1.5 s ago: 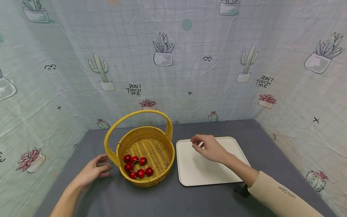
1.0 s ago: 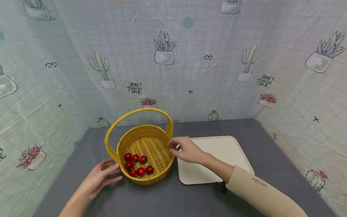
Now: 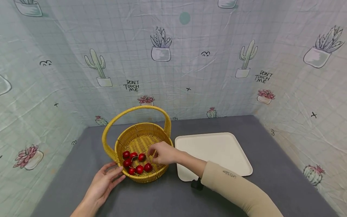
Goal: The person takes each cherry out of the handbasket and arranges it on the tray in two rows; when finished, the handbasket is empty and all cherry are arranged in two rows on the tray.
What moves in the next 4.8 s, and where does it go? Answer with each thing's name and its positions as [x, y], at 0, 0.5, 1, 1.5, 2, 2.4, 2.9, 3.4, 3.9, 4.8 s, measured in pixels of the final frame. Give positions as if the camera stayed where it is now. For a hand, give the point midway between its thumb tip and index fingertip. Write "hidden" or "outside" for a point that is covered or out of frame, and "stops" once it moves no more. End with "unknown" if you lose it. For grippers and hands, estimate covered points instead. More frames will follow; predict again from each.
red cherry: [148, 168] [148, 168] [148, 168] [147, 160] [160, 147] [179, 142] [185, 146] stops
right hand: [148, 159] [146, 163] [146, 170] [143, 162] [157, 148] [177, 143] [183, 146] stops

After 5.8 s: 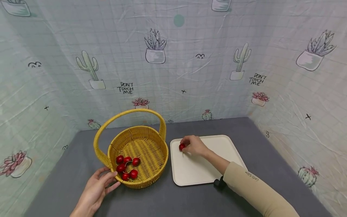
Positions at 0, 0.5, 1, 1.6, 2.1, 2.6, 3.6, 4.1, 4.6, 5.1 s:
right hand: [180, 148] [181, 148] [182, 149] [172, 147] [153, 159] [142, 165] [138, 161] [133, 160] [133, 162] [135, 160]

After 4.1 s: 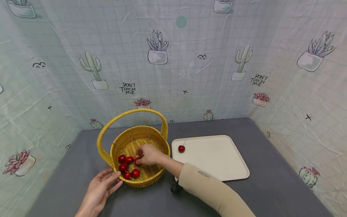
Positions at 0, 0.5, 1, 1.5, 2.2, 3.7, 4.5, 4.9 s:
red cherry: [137, 161] [137, 161] [141, 158] [144, 156] [156, 151] [192, 143] stops
right hand: [135, 159] [135, 161] [137, 159] [142, 158] [152, 153] [190, 144] [193, 145] [192, 145]

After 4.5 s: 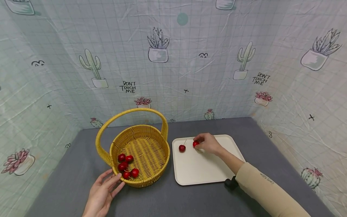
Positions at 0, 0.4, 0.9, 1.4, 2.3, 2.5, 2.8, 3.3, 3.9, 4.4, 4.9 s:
right hand: [194, 145] [193, 145] [193, 145] [195, 145] [175, 146] [170, 148] [160, 152] [149, 159] [142, 165] [138, 169] [134, 172]

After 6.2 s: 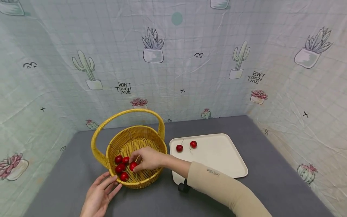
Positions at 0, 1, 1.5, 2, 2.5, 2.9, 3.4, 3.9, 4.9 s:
red cherry: [133, 166] [145, 162] [154, 159] [165, 155] [179, 150] [188, 148] [197, 146] [202, 142] [207, 142]
right hand: [130, 168] [141, 165] [150, 162] [163, 157] [176, 152] [186, 150] [195, 147] [201, 143] [206, 143]

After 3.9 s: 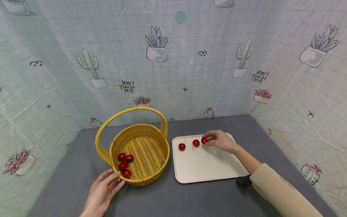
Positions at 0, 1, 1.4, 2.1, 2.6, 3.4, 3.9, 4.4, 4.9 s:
right hand: [203, 142] [208, 142] [208, 142] [208, 137] [191, 138] [168, 145] [156, 152] [143, 157] [135, 159]

